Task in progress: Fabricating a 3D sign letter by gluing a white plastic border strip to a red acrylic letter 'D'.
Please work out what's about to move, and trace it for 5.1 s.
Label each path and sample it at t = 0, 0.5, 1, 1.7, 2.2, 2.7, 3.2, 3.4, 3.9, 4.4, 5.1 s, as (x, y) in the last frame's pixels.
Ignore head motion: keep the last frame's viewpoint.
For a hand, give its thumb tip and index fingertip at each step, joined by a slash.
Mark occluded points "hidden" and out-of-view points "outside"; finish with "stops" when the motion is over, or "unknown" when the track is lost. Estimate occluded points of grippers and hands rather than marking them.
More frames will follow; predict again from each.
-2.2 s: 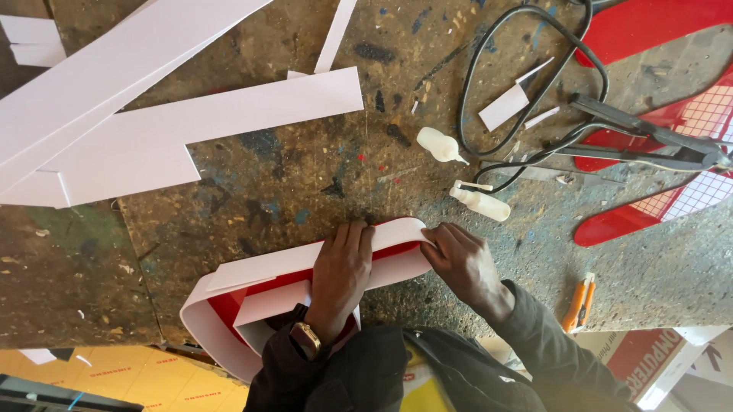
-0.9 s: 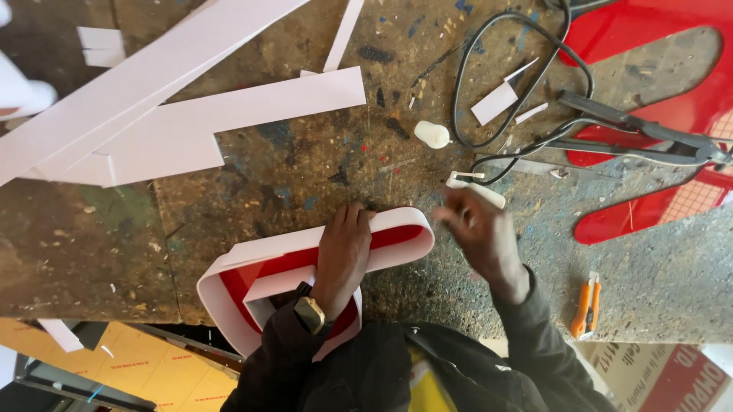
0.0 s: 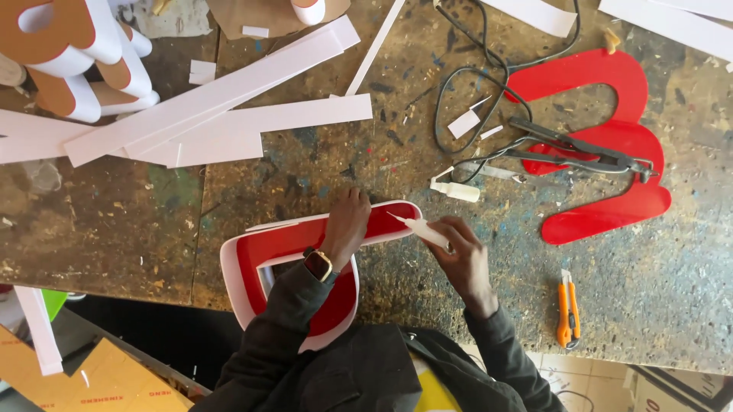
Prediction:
red acrylic letter with white border strip: (309, 254) (311, 251) (311, 250) (312, 251) (312, 248) (313, 247) (316, 245) (319, 240) (317, 229) (307, 226) (309, 222)
glue bottle with pointed nozzle: (427, 232) (416, 225) (408, 225) (411, 230) (394, 230) (384, 231) (424, 181) (396, 164) stops
left hand: (357, 214)/(359, 205) (359, 218)/(363, 201) (356, 215)/(361, 200) (354, 217)/(363, 196) (353, 213)/(362, 194) (359, 211)/(365, 197) (358, 210)/(363, 198) (360, 206)/(365, 194) (360, 203)/(360, 198) (353, 199)/(354, 200) (355, 196)/(350, 202)
right hand: (421, 237)/(425, 227) (417, 231)/(414, 222) (409, 232)/(405, 221) (411, 238)/(408, 227) (394, 238)/(391, 227) (384, 237)/(381, 227) (417, 186)/(439, 176) (391, 165)/(399, 144) (388, 203)/(383, 197) (389, 206)/(388, 201) (383, 211)/(389, 202)

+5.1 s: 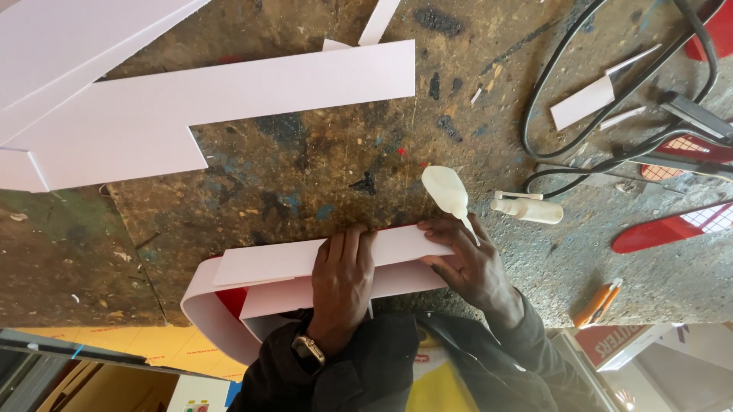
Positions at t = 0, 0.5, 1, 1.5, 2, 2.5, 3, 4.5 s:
red acrylic letter with white border strip: (309, 288) (306, 291) (309, 295) (306, 284) (309, 257) (306, 254) (310, 295) (303, 286)
small spray bottle with swivel spout: (531, 209) (531, 209) (531, 209) (514, 298) (472, 286) (454, 270) (518, 245) (518, 245)
left hand: (374, 235)/(367, 243) (368, 241)/(363, 240) (361, 245)/(358, 251) (355, 241)/(361, 235) (361, 218)/(359, 219) (362, 216)/(356, 213) (358, 230)/(357, 227) (318, 245)/(321, 237)
right hand: (416, 258)/(423, 240) (421, 260)/(429, 234) (505, 261)/(500, 233) (559, 342)/(501, 317) (482, 318)/(464, 300) (455, 301)/(438, 278) (432, 278)/(437, 266) (402, 255)/(400, 239)

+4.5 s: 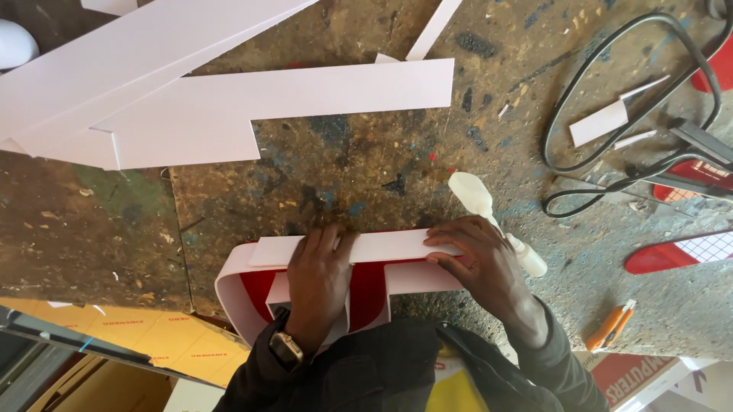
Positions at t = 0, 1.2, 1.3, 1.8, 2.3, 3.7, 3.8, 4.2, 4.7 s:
glue bottle with pointed nozzle: (471, 195) (471, 195) (469, 194) (459, 312) (440, 304) (396, 297) (394, 297) (387, 292) (429, 288)
right hand: (426, 257)/(425, 243) (471, 221)/(511, 193) (459, 203)/(473, 185) (444, 329)/(459, 315) (432, 315)/(435, 317) (383, 312)/(389, 307) (380, 313)/(387, 307) (374, 310)/(380, 303) (415, 302)/(422, 296)

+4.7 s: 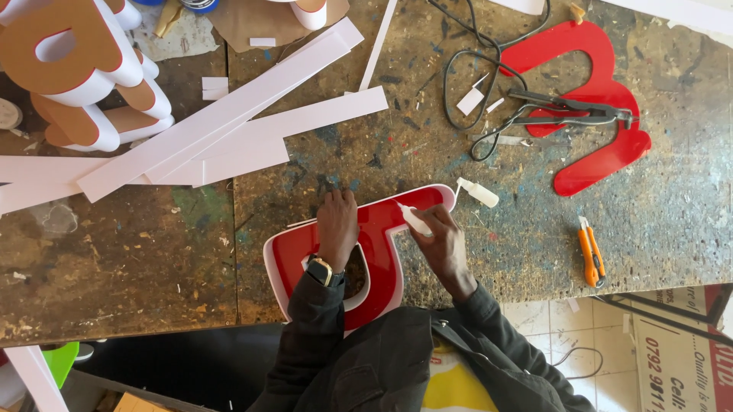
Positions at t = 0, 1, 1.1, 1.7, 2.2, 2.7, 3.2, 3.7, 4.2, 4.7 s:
red acrylic letter with white border strip: (346, 243) (343, 242) (343, 245) (343, 240) (339, 227) (339, 230) (338, 235) (340, 243) (339, 240) (331, 228)
glue bottle with pointed nozzle: (417, 221) (442, 142) stops
small spray bottle with swivel spout: (480, 193) (480, 193) (476, 193) (416, 224) (397, 215) (398, 224) (403, 203) (392, 126) stops
left hand: (348, 215)/(344, 200) (343, 216)/(344, 205) (342, 216)/(344, 205) (346, 218)/(347, 215) (336, 209)/(341, 203) (337, 219)/(341, 206) (333, 215)/(337, 202) (339, 211)/(339, 199) (339, 210)/(341, 208) (340, 210)/(339, 208)
right hand: (408, 225)/(410, 214) (467, 200)/(480, 172) (472, 204)/(479, 188) (397, 232)/(405, 225) (375, 213)/(394, 213) (376, 221)/(395, 217) (392, 200)/(392, 193) (381, 198)/(386, 199) (380, 198)/(388, 200) (374, 188)/(378, 187)

